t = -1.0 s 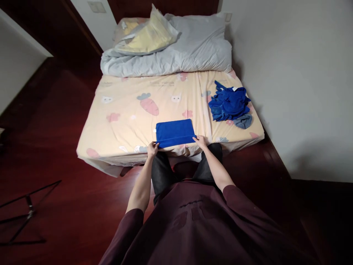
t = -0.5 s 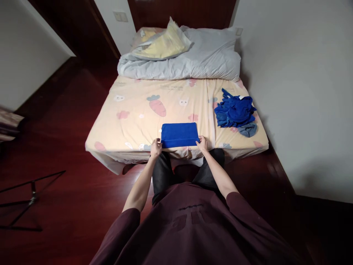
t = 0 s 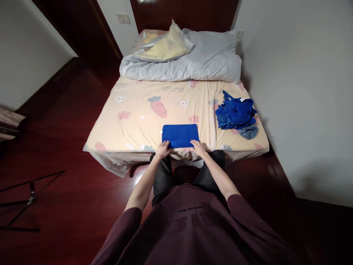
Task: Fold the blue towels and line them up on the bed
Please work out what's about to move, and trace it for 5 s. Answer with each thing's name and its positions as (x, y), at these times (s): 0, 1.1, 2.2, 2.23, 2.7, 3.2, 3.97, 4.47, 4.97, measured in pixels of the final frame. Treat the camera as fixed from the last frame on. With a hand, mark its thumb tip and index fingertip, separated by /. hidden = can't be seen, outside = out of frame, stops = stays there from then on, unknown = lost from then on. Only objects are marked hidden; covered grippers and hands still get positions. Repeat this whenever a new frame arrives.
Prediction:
left hand: (171, 149)/(171, 142) (165, 141)/(164, 140) (163, 141)/(162, 144) (163, 141)/(162, 144) (163, 142)/(162, 143) (160, 144)/(160, 141) (166, 146)/(171, 141) (165, 148)/(170, 145) (166, 143)/(165, 144)
right hand: (193, 148)/(189, 142) (194, 140)/(194, 138) (197, 141)/(200, 145) (197, 141)/(200, 145) (196, 141)/(199, 145) (201, 142)/(198, 140) (198, 145)/(193, 139) (200, 147)/(195, 143) (198, 142)/(199, 143)

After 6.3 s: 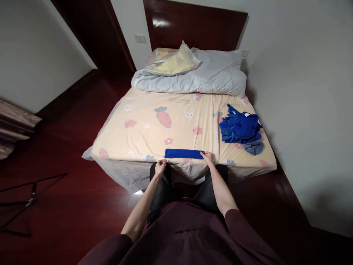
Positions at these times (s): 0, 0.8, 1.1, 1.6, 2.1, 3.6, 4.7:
blue towel: (184, 153) (186, 150) (191, 144) (174, 139) (141, 130) (139, 133) (136, 130)
left hand: (167, 159)/(166, 160) (171, 144)/(169, 144) (184, 139)/(182, 135) (170, 146)/(166, 135) (145, 142)/(142, 137) (142, 146)/(128, 140) (169, 181)/(171, 180)

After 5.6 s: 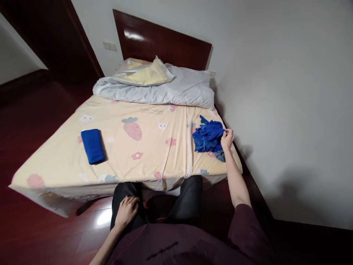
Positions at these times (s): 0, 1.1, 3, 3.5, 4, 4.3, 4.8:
blue towel: (93, 146) (93, 146) (79, 144) (71, 148) (62, 155) stops
blue towel: (212, 135) (200, 164) hidden (154, 177) (156, 175) (156, 174) (144, 191)
right hand: (225, 133)/(224, 130) (217, 117)/(218, 115) unknown

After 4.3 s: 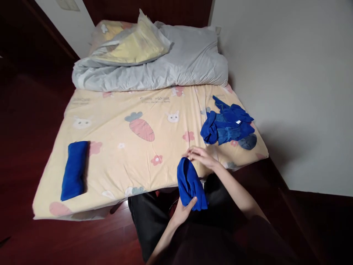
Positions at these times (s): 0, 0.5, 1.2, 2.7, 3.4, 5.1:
blue towel: (190, 184) (181, 204) (189, 197) (137, 206) (157, 208) (159, 178)
left hand: (195, 197)/(193, 188) (184, 212)/(182, 213) (197, 211)/(187, 215) unknown
right hand: (187, 154)/(185, 151) (220, 130)/(217, 128) (197, 165)/(187, 159) (232, 167)/(224, 164) (238, 184)/(247, 178) unknown

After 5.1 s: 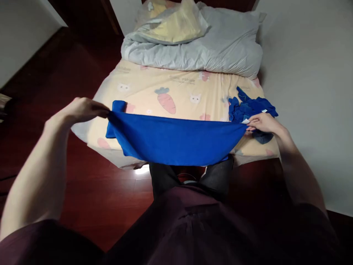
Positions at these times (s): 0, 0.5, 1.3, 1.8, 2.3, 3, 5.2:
blue towel: (176, 140) (171, 98) (175, 122) (175, 128) (176, 127) (175, 128) (171, 129)
left hand: (110, 112)/(109, 112) (108, 95)/(112, 93) (130, 137)/(135, 136) (131, 143)/(134, 142) (165, 129)/(165, 122) (164, 131)/(164, 122) (145, 129)/(141, 121)

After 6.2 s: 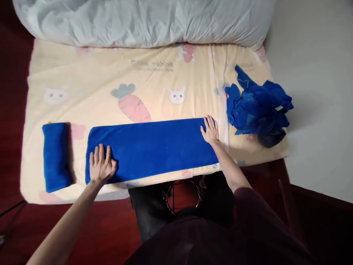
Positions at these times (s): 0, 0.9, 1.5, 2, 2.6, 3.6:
left hand: (117, 159)/(110, 145) (113, 154)/(107, 143) (109, 163)/(99, 154) (143, 201)/(134, 191) (161, 196)/(159, 186) (164, 172)/(167, 164)
right hand: (202, 127)/(204, 117) (202, 127)/(204, 116) (209, 155)/(211, 144) (218, 167)/(221, 157) (220, 180)/(220, 172) (217, 180)/(216, 174)

